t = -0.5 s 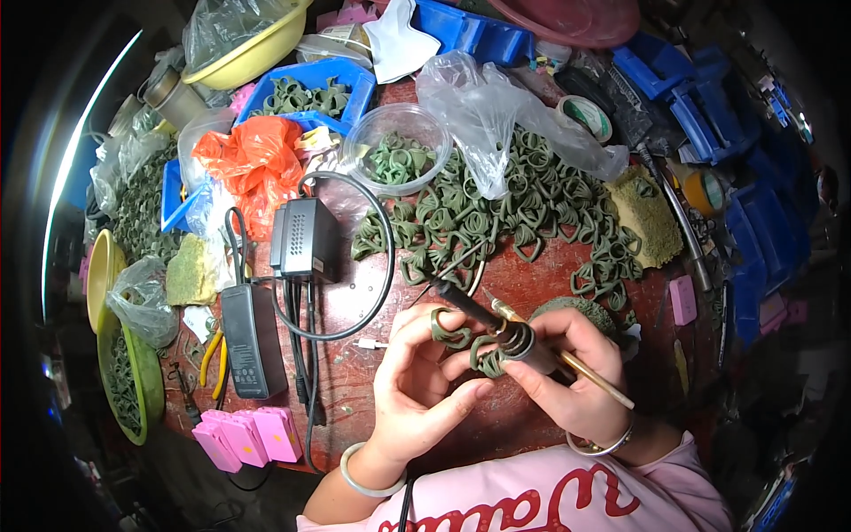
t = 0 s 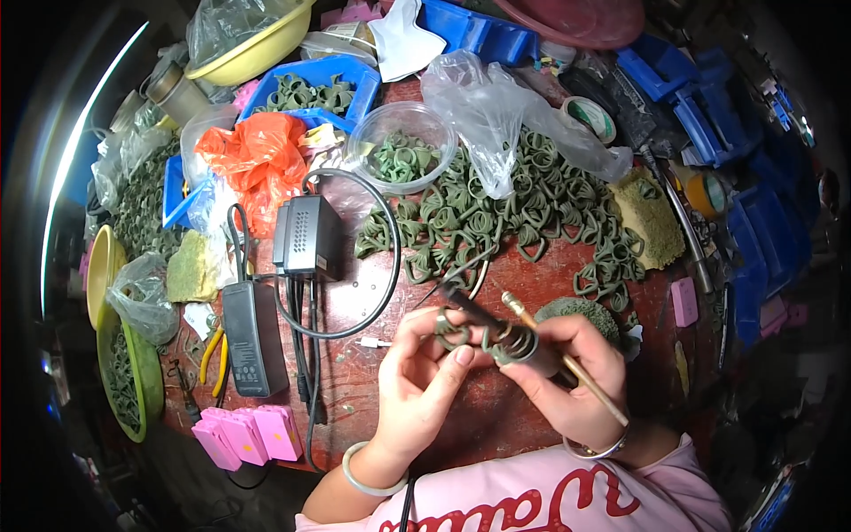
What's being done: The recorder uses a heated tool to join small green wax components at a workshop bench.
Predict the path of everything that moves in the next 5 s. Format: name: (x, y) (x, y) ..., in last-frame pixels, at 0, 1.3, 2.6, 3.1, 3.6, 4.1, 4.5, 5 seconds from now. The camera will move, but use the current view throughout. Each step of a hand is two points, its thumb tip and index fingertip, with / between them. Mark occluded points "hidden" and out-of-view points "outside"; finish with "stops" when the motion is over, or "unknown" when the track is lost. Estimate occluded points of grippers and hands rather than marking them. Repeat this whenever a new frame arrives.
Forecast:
green wax ring assembly: (473, 338) (473, 347) hidden (470, 338) (483, 345) (484, 341) (485, 368) (496, 364)
soldering iron with dark handle: (512, 339) (646, 368) (553, 354) (572, 346) (577, 349) (578, 351) (515, 336) (523, 324)
slim craft knife: (566, 359) (590, 359) (600, 364) (614, 361) (619, 364) (618, 365) (569, 350) (572, 345)
left hand: (467, 361)/(447, 313) (485, 381)/(465, 331) unknown
right hand: (506, 368)/(526, 340) (570, 366)/(566, 350) (554, 371)/(578, 350) (569, 362)/(593, 343) (574, 365)/(594, 345) (570, 369)/(591, 346) (512, 369)/(531, 338) (524, 355)/(538, 327)

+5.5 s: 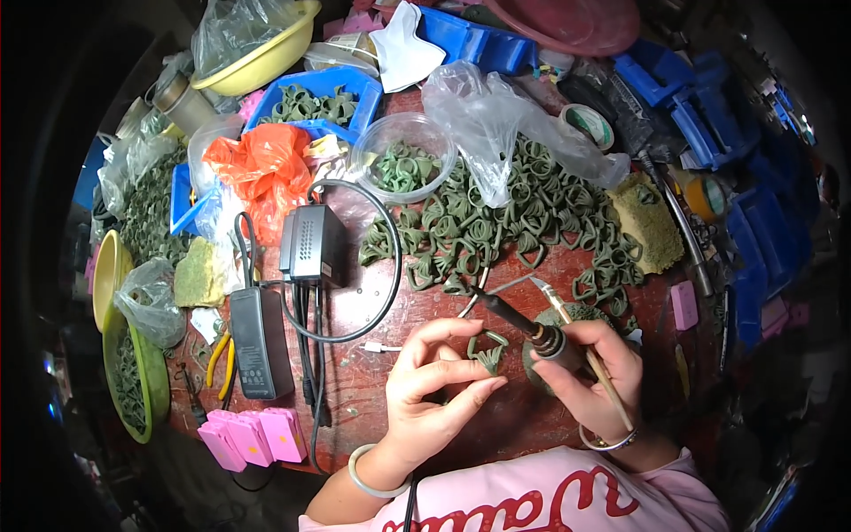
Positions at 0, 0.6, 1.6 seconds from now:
green wax ring assembly: (487, 351) (470, 334) (473, 331)
soldering iron with dark handle: (547, 340) (590, 351) (573, 363)
slim craft knife: (586, 351) (629, 365) (611, 378)
left hand: (492, 386)/(488, 371) (479, 367)/(472, 359) (483, 368)/(479, 353)
right hand: (534, 363)/(553, 338) (585, 371)/(608, 348) (570, 383)/(589, 365)

